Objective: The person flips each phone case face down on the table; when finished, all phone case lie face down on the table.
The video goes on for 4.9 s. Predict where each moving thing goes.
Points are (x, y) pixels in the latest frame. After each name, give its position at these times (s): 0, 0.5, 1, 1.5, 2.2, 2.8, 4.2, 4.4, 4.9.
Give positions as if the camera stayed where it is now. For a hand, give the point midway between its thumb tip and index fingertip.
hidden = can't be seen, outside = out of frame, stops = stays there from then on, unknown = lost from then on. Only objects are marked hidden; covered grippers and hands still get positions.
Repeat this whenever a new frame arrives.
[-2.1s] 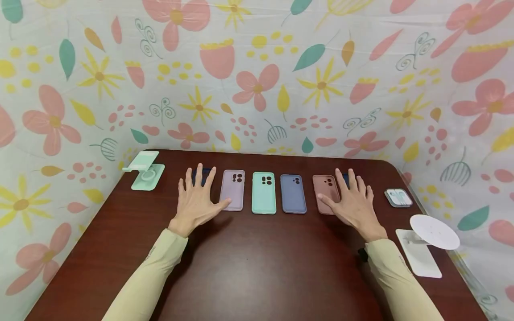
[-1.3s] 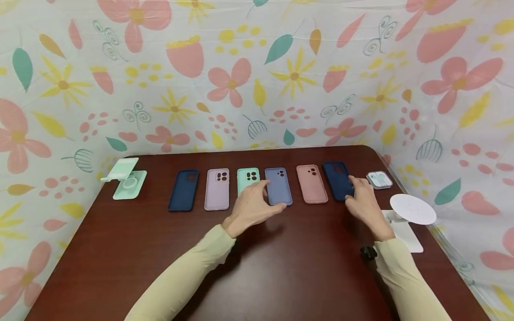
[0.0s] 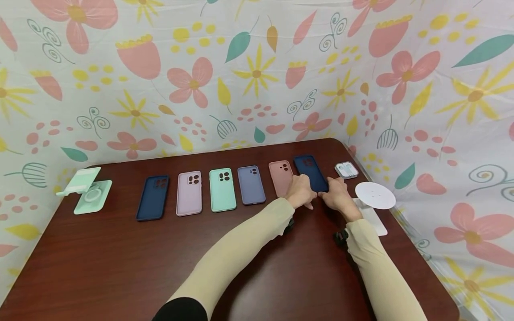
left hand: (322, 194) (320, 194) (329, 189) (332, 184) (319, 175) (320, 177) (324, 190) (319, 191) (297, 192)
right hand: (332, 185) (332, 185) (334, 179) (329, 180) (325, 188) (331, 185) (336, 184) (335, 182) (314, 181)

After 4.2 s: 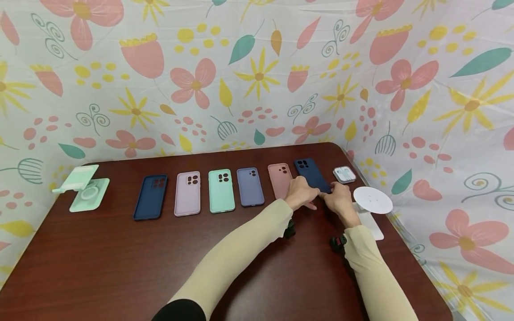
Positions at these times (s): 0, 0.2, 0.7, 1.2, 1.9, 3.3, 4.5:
left hand: (323, 193) (318, 194) (296, 195) (292, 200) (288, 200) (299, 189) (283, 179)
right hand: (335, 188) (334, 186) (313, 184) (302, 192) (302, 193) (301, 186) (294, 193)

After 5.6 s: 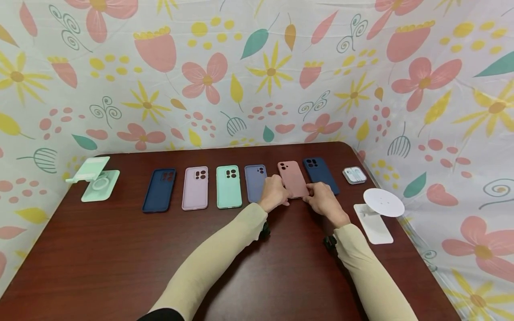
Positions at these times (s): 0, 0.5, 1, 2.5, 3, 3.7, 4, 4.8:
left hand: (298, 195) (298, 192) (281, 186) (263, 201) (265, 201) (271, 196) (275, 191) (268, 185)
right hand: (314, 190) (312, 193) (294, 191) (278, 195) (279, 193) (281, 188) (280, 186) (270, 190)

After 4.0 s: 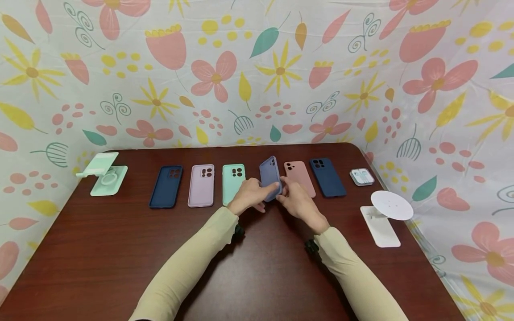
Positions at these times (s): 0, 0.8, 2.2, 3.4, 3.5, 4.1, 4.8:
periwinkle blue phone case: (271, 177) (265, 177) (259, 179) (267, 181) stops
left hand: (281, 191) (274, 185) (264, 181) (270, 198) (271, 198) (271, 200) (264, 185)
right hand: (286, 186) (276, 190) (273, 194) (284, 192) (285, 192) (286, 192) (280, 188)

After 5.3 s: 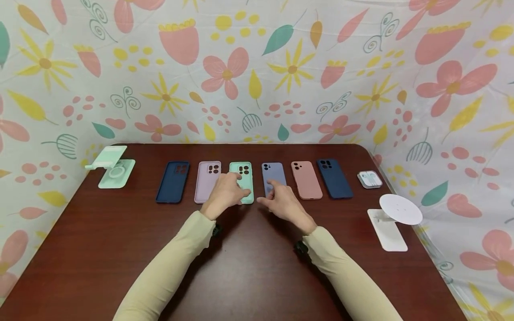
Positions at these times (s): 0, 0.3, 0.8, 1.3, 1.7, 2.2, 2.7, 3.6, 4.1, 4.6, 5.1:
left hand: (254, 183) (245, 185) (245, 197) (245, 196) (246, 196) (248, 192) (251, 192) (258, 190) (252, 181) (247, 180) (246, 181)
right hand: (270, 189) (264, 191) (257, 195) (256, 198) (257, 195) (259, 193) (259, 189) (258, 188) (251, 198) stops

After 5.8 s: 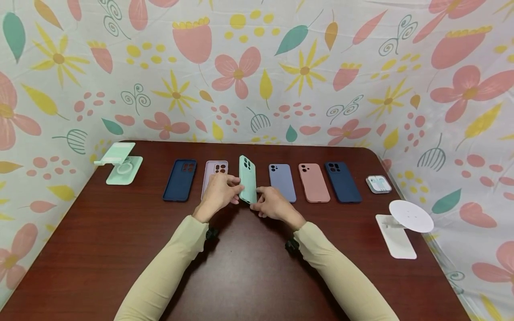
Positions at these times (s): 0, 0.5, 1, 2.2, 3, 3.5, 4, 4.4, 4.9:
left hand: (252, 184) (253, 189) (254, 193) (249, 189) (222, 186) (212, 189) (214, 189) stops
right hand: (261, 197) (264, 197) (267, 196) (268, 193) (238, 196) (231, 196) (229, 200) (230, 199) (231, 193)

